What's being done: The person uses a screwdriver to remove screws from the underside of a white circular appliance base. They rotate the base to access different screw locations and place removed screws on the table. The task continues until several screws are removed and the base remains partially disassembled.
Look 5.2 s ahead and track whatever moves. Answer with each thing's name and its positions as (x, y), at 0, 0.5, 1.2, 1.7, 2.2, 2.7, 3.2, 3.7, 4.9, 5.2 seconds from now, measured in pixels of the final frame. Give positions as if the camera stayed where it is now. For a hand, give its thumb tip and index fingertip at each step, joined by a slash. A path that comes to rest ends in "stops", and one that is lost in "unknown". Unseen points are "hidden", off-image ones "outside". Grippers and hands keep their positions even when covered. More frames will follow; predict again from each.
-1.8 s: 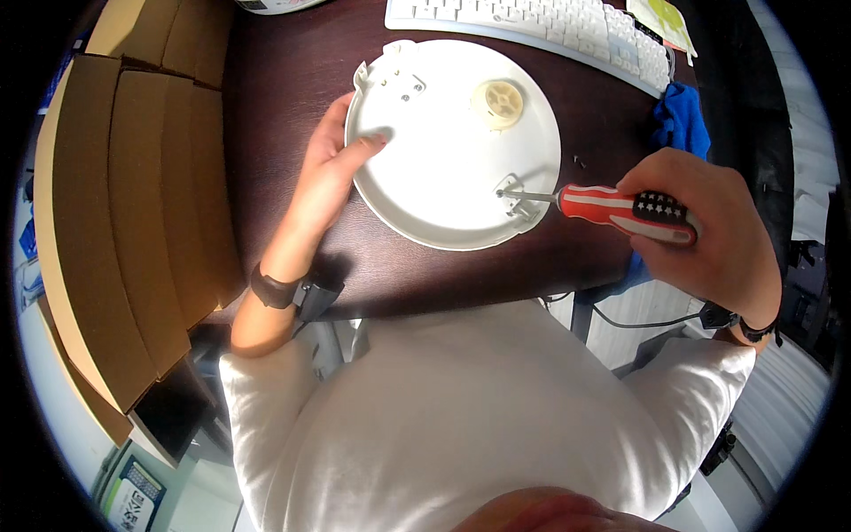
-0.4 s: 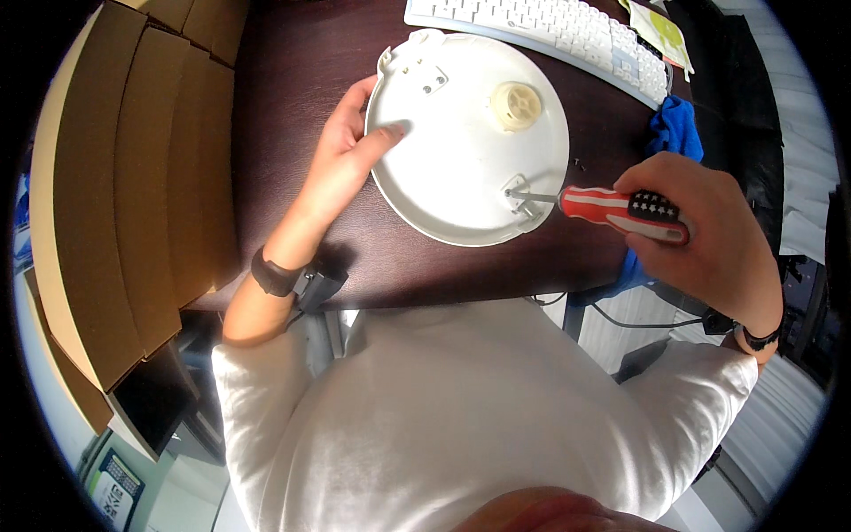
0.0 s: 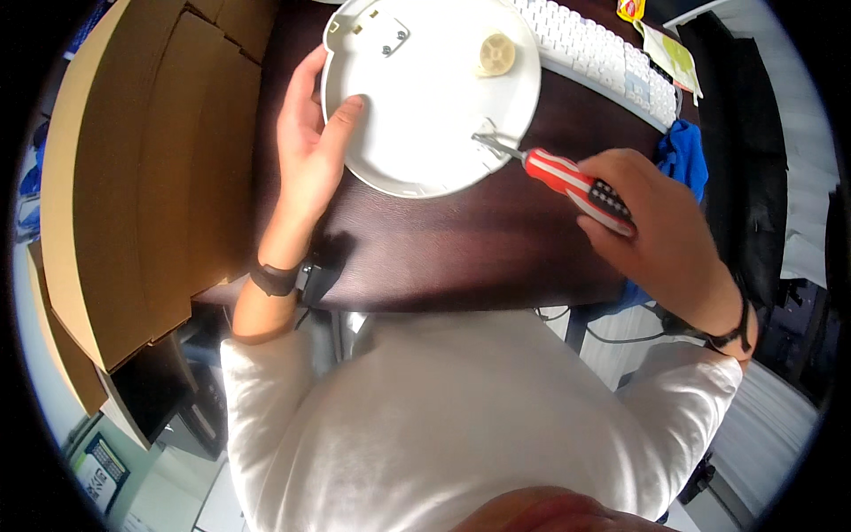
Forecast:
white round plastic appliance base: (431, 88) (381, 47) (395, 56) stops
stars-and-stripes screwdriver: (558, 176) (496, 148) (484, 148) (476, 142) (484, 151) stops
small silver screw: (475, 137) (421, 87) stops
left hand: (361, 98)/(340, 52) (308, 84)/(295, 52) (323, 95)/(308, 66) (314, 98)/(300, 77) (317, 100)/(305, 79) stops
right hand: (593, 216)/(593, 172) (531, 160)/(512, 177) (500, 173)/(493, 173) (493, 167)/(493, 159) (527, 153)/(494, 162) (529, 167)/(503, 159) (500, 185)/(514, 144) (494, 176)/(496, 153) (511, 177)/(497, 158) (505, 185)/(508, 142)

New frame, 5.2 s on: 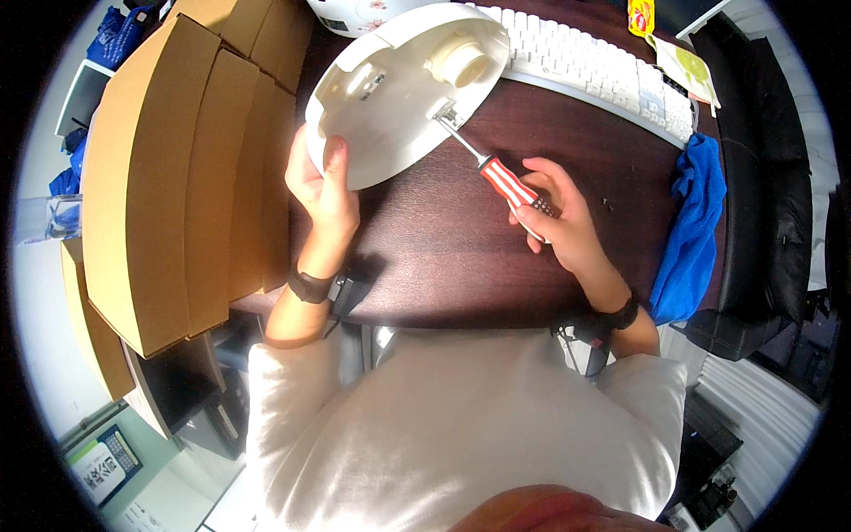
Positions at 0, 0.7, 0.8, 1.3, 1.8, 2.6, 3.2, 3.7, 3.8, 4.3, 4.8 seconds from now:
stars-and-stripes screwdriver: (497, 177) (510, 169) (510, 168) (511, 161) (501, 165) (500, 164) (504, 160) (499, 166) (497, 170) (497, 179) (504, 182)
right hand: (521, 210)/(524, 168) (564, 177)/(545, 169) (572, 170)/(547, 166) (543, 185)/(555, 166) (561, 170)/(541, 169) (546, 185)/(540, 164) (553, 171)/(535, 164) (527, 194)/(523, 174) (523, 199)/(521, 173) (519, 203)/(516, 179) (516, 214)/(519, 184)

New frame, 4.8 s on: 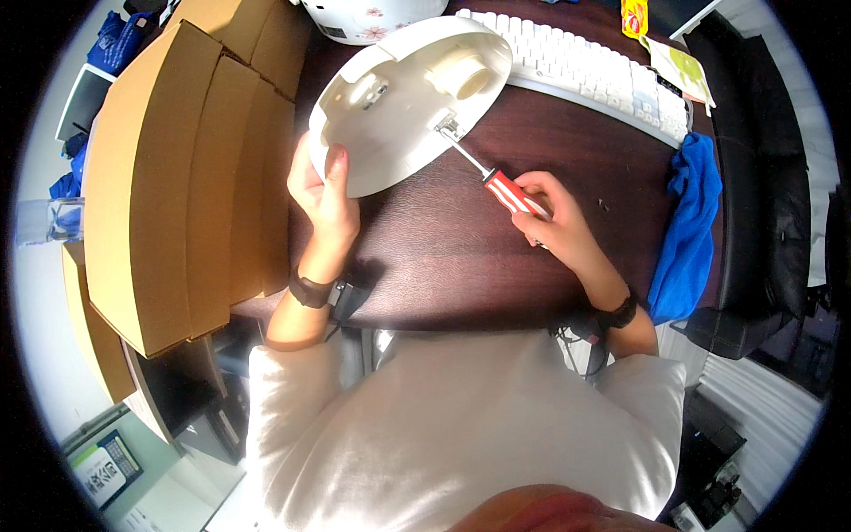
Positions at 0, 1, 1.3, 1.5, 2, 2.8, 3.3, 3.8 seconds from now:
stars-and-stripes screwdriver: (500, 186) (499, 186) (500, 186) (501, 185) (504, 185) (505, 188) (501, 187) (514, 176)
small silver screw: (439, 128) (439, 128) (439, 128) (439, 128) (442, 130) (442, 132) (444, 131) (460, 110)
right hand: (513, 217)/(515, 187) (518, 212)/(513, 190) (520, 213)/(514, 190) (520, 212)/(514, 190) (525, 209)/(517, 188) (524, 214)/(516, 194) (520, 215)/(516, 192) (528, 203)/(525, 182)

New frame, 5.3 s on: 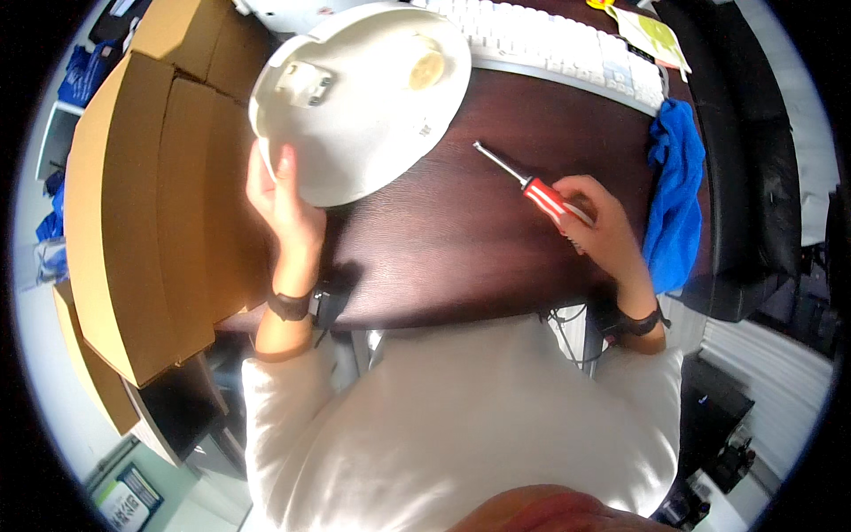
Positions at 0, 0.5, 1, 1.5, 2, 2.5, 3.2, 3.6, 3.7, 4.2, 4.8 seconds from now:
stars-and-stripes screwdriver: (537, 193) (599, 229) (606, 224) (600, 236) (608, 232) (625, 219) (609, 224) (610, 219) (626, 212) (618, 215) (521, 174)
small silver screw: (476, 144) (553, 178) (564, 159) (558, 184) (545, 182) stops
small silver screw: (579, 179) (579, 179) (579, 179) (579, 179) (561, 175) (589, 155) (566, 165) (565, 164) (592, 146) (512, 183) (512, 183)
right hand: (561, 220)/(558, 192) (621, 248)/(614, 231) (628, 247)/(623, 225) (620, 257)/(613, 235) (630, 257)/(625, 234) (637, 247)/(635, 225) (628, 247)/(625, 229) (634, 243)/(632, 224) (636, 241)/(633, 223) (632, 246)/(632, 225) (557, 215)/(548, 182)

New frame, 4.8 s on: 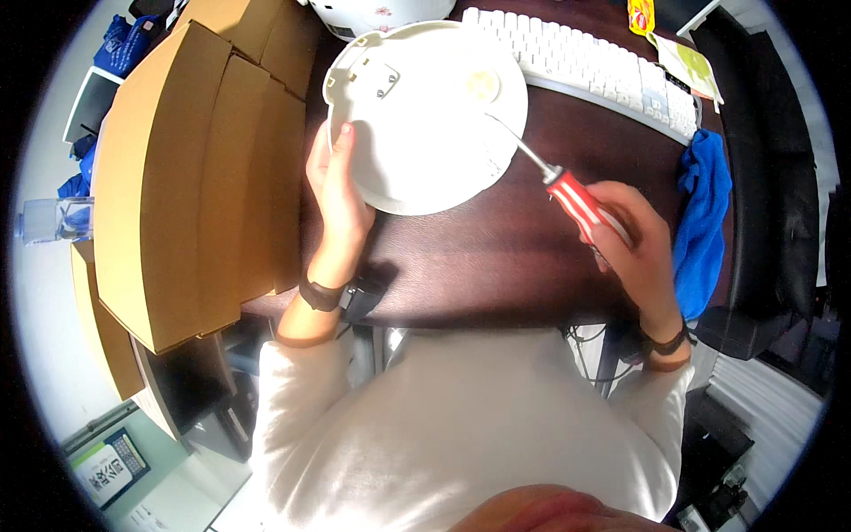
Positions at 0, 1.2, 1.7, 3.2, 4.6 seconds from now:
white round plastic appliance base: (427, 118) (430, 117) (412, 120) (458, 225) (463, 219)
stars-and-stripes screwdriver: (564, 189) (504, 171) (505, 114) (544, 133) (560, 166)
left hand: (348, 127)/(350, 104) (361, 152)/(355, 125) (353, 148)/(350, 125) (420, 159)/(439, 156) (398, 181)/(424, 148)
right hand: (593, 230)/(588, 199) (547, 208)/(536, 175) (568, 155)/(553, 110) (571, 111)/(578, 87) (605, 201)/(622, 161)

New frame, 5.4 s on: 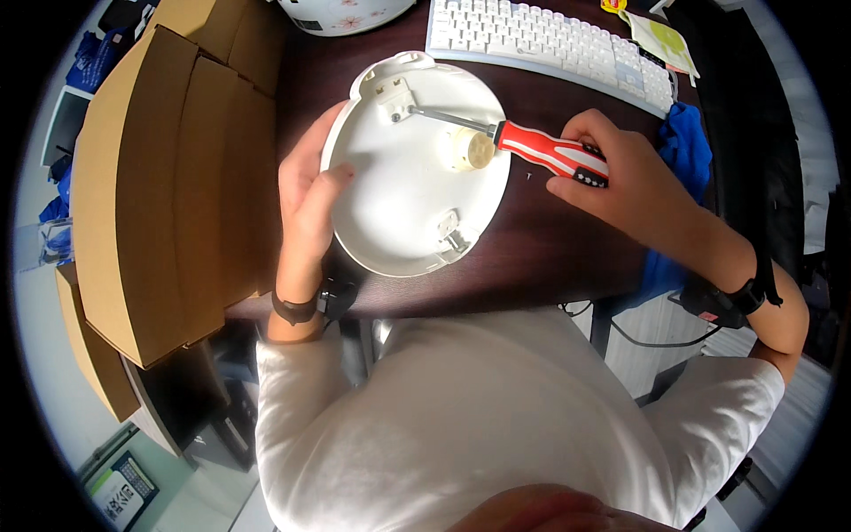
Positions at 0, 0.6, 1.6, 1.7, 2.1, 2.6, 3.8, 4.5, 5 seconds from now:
white round plastic appliance base: (415, 166) (402, 137) (405, 135) (404, 136) (406, 134) (405, 136) (400, 121) stops
stars-and-stripes screwdriver: (519, 141) (516, 131) (533, 132) (531, 129) (534, 131) (531, 130) (503, 125) (512, 123) (520, 133)
left hand: (345, 172)/(355, 105) (350, 177)/(326, 97) (353, 191)/(333, 101) (361, 194)/(328, 104) (357, 184)/(332, 97) (354, 190)/(333, 102) (370, 186)/(324, 105) (367, 182)/(321, 101) (363, 187)/(326, 104)
right hand: (561, 188)/(574, 154) (574, 164)/(564, 150) (621, 145)/(581, 146) (614, 141)/(579, 142) (589, 184)/(597, 135) (604, 134)/(574, 162) (539, 152)/(547, 118) (599, 135)/(579, 133) (609, 139)/(601, 113)

